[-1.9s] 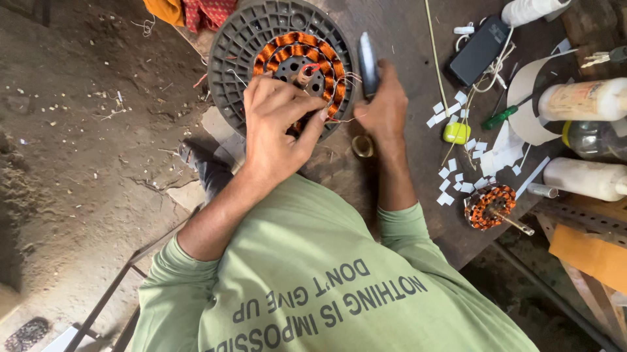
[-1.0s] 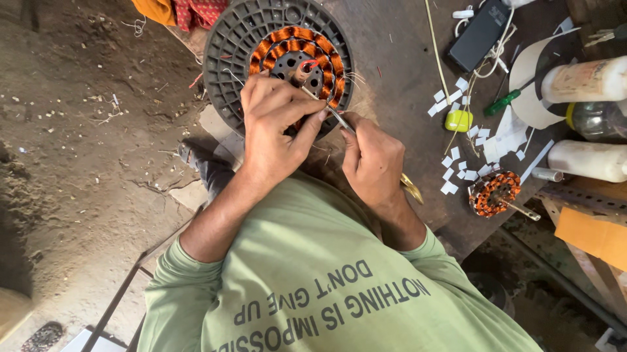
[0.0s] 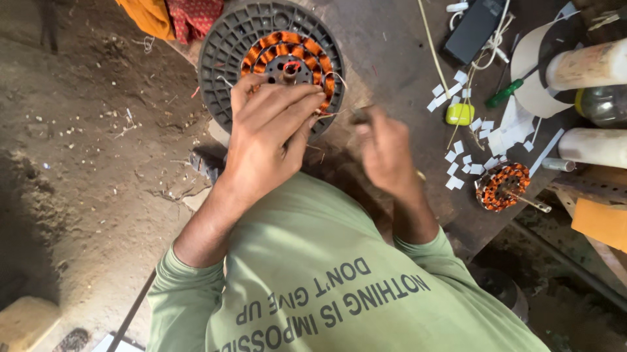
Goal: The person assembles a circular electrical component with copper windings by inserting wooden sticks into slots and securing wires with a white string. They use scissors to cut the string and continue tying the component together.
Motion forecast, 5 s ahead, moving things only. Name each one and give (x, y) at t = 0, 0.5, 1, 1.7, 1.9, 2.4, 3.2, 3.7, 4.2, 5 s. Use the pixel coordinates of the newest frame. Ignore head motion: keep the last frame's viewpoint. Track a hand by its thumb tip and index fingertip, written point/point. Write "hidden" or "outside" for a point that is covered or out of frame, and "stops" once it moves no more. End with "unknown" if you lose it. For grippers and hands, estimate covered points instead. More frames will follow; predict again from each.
brass-handled scissors: (361, 121) (358, 137) (310, 154) (309, 156) (309, 157) (333, 160) (324, 158) (296, 160) (348, 139) (390, 155)
large copper-wound stator: (288, 76) (276, 87) stops
left hand: (309, 118)/(320, 98) (303, 166)/(311, 151) (284, 170)/(278, 171) (284, 171)/(280, 173) (282, 174)/(281, 177) (293, 148)/(301, 149) (285, 175)/(275, 170) (279, 179)/(270, 172) (277, 184)/(275, 178) (345, 148)/(345, 141)
right hand: (359, 122)/(358, 114) (354, 144)/(353, 148) (313, 164)/(303, 155) (310, 166)/(303, 161) (308, 170)/(301, 161) (328, 170)/(319, 164) (322, 169)/(313, 167) (300, 171)/(295, 163) (344, 149)/(344, 144) (338, 73)/(335, 48)

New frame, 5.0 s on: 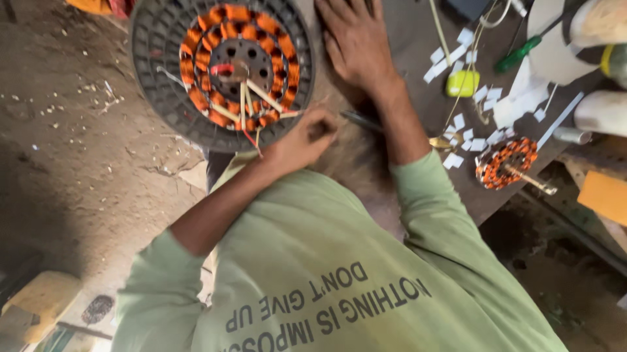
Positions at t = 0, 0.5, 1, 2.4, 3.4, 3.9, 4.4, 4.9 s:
large copper-wound stator: (240, 66) (240, 66) (240, 66) (246, 74) (265, 86) (264, 90) (259, 86) (262, 85)
left hand: (336, 130)/(335, 122) outside (264, 165)/(266, 141) (245, 116)/(242, 106) (254, 126)/(258, 114) (260, 149)/(278, 134) (262, 147)/(272, 127) (270, 139)/(273, 130)
right hand: (326, 35)/(322, 2) outside outside (276, 118)/(276, 105) (297, 129)/(290, 117) (302, 145)/(299, 130) (294, 137)/(297, 130) (290, 139)/(296, 127)

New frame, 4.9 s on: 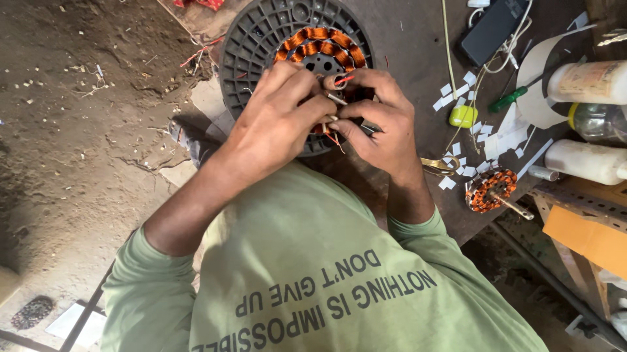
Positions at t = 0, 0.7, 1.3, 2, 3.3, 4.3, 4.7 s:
brass-handled scissors: (425, 162) (425, 162) (425, 162) (425, 162) (425, 162) (380, 134) (374, 125)
large copper-wound stator: (319, 70) (316, 69) (317, 77) (309, 69) (308, 62) (312, 68) (312, 68)
left hand: (322, 118)/(329, 108) (305, 125)/(320, 113) (304, 116)/(315, 102) (301, 131)/(314, 119) (346, 117)/(353, 100) (360, 114)/(359, 111) (361, 116)/(361, 112)
right hand: (332, 124)/(342, 113) (325, 131)/(329, 121) (318, 131)/(328, 122) (322, 133)/(331, 128) (406, 104)/(410, 99) (373, 133)/(367, 121) (367, 126)/(366, 113)

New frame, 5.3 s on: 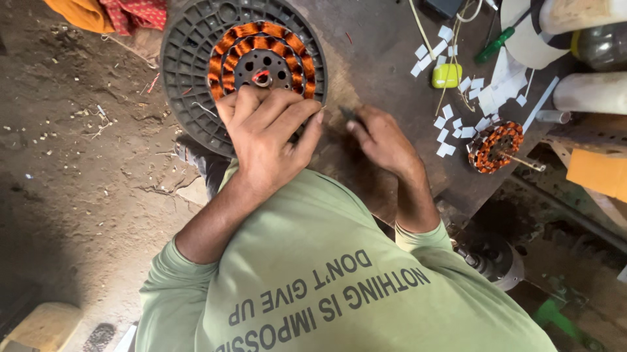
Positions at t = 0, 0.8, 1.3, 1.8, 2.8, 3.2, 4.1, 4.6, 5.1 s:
brass-handled scissors: (353, 117) (363, 155) stops
left hand: (318, 112)/(316, 107) (306, 129)/(300, 125) (313, 129)/(308, 126) (306, 124)/(302, 107) (289, 120)/(288, 104) (286, 129)/(288, 113) (288, 119)/(292, 108) (286, 122)/(287, 108) (285, 121)/(284, 110)
right hand: (347, 121)/(352, 119) (318, 53)/(318, 32) unknown

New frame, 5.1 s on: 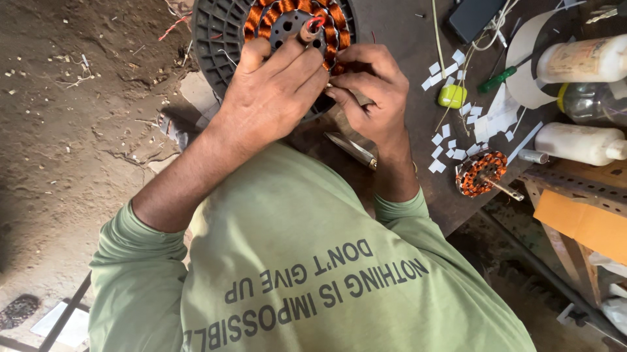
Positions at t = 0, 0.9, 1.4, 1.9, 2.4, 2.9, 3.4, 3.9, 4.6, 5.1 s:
large copper-wound stator: (296, 35) (293, 36) (298, 41) (315, 38) (301, 40) (299, 57) (294, 52) (292, 53) (304, 52) (291, 41)
left hand: (310, 88)/(312, 77) (318, 103)/(308, 56) (312, 97)/(263, 14) (322, 33)/(322, 4) (333, 29)/(333, 9) (325, 14)/(313, 6) (323, 17)/(308, 22) (315, 35)/(308, 27) (348, 33)/(331, 31) unknown
right hand: (327, 90)/(335, 78) (324, 85)/(342, 62) (318, 84)/(324, 73) (328, 59)/(338, 74) (327, 59)/(335, 68) (314, 59)/(328, 66) (312, 72)/(316, 61) (306, 96)/(317, 82) (311, 69)/(321, 58) (332, 60)/(330, 37)

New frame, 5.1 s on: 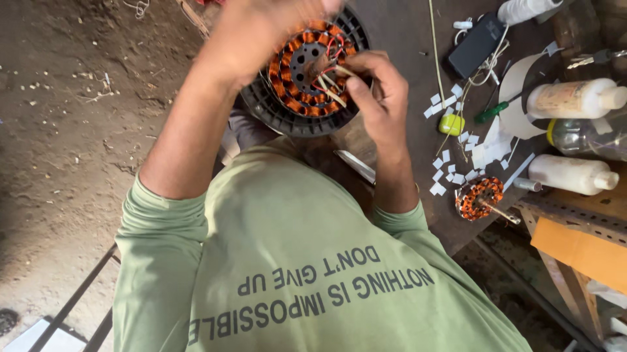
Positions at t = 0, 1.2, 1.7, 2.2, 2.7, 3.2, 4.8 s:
large copper-wound stator: (312, 67) (317, 82) (322, 78) (324, 76) (332, 85) (307, 78) (285, 23)
red and black lead wires: hidden (324, 41) (328, 25) (332, 22) (354, 28) (339, 65) (339, 65)
right hand: (346, 85)/(345, 65) (325, 84)/(331, 67) (316, 92)/(325, 82) (318, 84)/(325, 76) (304, 103)/(339, 59) (299, 117)/(333, 73) unknown

